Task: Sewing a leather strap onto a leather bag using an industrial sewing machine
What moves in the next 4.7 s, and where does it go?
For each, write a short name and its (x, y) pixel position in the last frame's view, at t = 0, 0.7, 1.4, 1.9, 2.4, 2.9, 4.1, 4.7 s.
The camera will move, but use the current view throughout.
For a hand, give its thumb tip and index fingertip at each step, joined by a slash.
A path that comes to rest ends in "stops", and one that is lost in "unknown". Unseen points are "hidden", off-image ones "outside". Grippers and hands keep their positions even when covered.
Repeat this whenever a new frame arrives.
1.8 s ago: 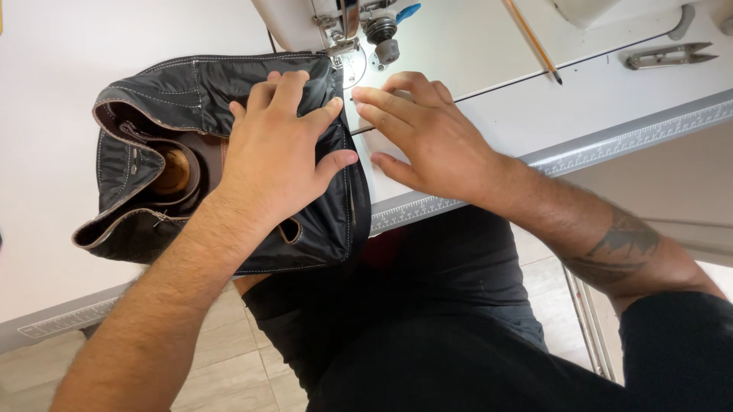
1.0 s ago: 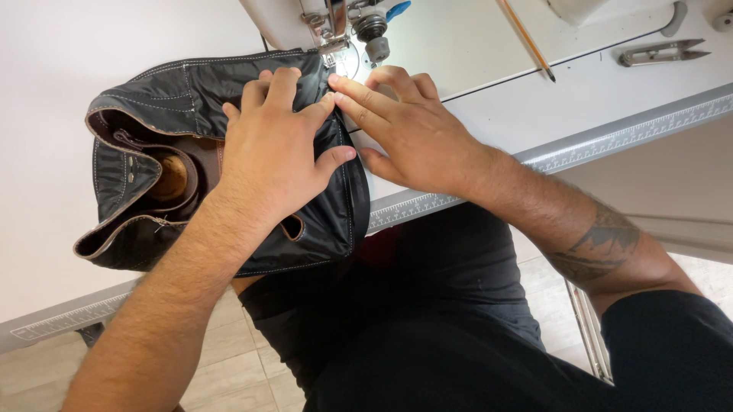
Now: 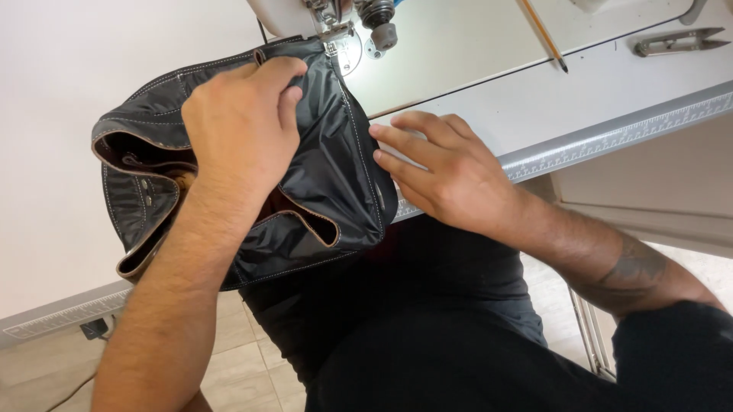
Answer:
black leather bag with brown lining: (246, 169) (243, 169) (243, 173) (242, 173) (244, 166) (245, 166) (243, 165) (225, 143)
black strap: (386, 192) (384, 192) (385, 199) (383, 198) (382, 196) (386, 198) (384, 201) (350, 227)
left hand: (292, 91)/(298, 67) (331, 112)/(338, 94) (323, 116)/(337, 71) (326, 111)/(332, 75) (328, 102)/(331, 67) (305, 100)/(275, 49) (341, 137)/(326, 94) (322, 119)/(318, 72)
right hand: (389, 168)/(381, 153) (393, 192)/(385, 168) (380, 137)/(355, 105) (381, 138)/(353, 105) (380, 114)/(352, 94) (388, 111)/(359, 98) (376, 121)/(347, 100) (375, 117)/(348, 95)

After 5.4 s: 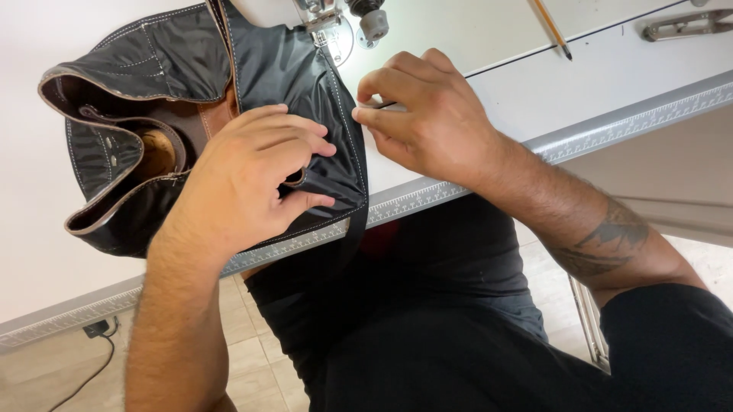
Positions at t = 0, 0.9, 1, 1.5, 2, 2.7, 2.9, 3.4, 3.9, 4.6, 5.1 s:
black leather bag with brown lining: (208, 128) (217, 134) (216, 134) (212, 125) (205, 124) (208, 119) (210, 118) (206, 119) (203, 122) (201, 114) (201, 110)
black strap: (359, 220) (366, 214) (366, 213) (364, 208) (360, 204) (361, 200) (361, 200) (359, 200) stops
left hand: (338, 204)/(319, 168) (358, 202)/(307, 149) (361, 200)/(305, 147) (359, 191)/(315, 121) (352, 192)/(318, 121) (367, 187)/(311, 117) (364, 188)/(314, 116) (359, 184)/(313, 107) (358, 192)/(307, 126) (347, 184)/(294, 126) (349, 183)/(297, 118)
right hand: (372, 107)/(365, 118) (379, 96)/(345, 99) (371, 98)/(345, 99) (372, 92)/(343, 88) (385, 93)/(341, 87) (422, 82)/(383, 65) (419, 81)/(378, 49) (391, 93)/(354, 82) (367, 120)/(325, 103) (385, 99)/(372, 55) (383, 102)/(381, 54)

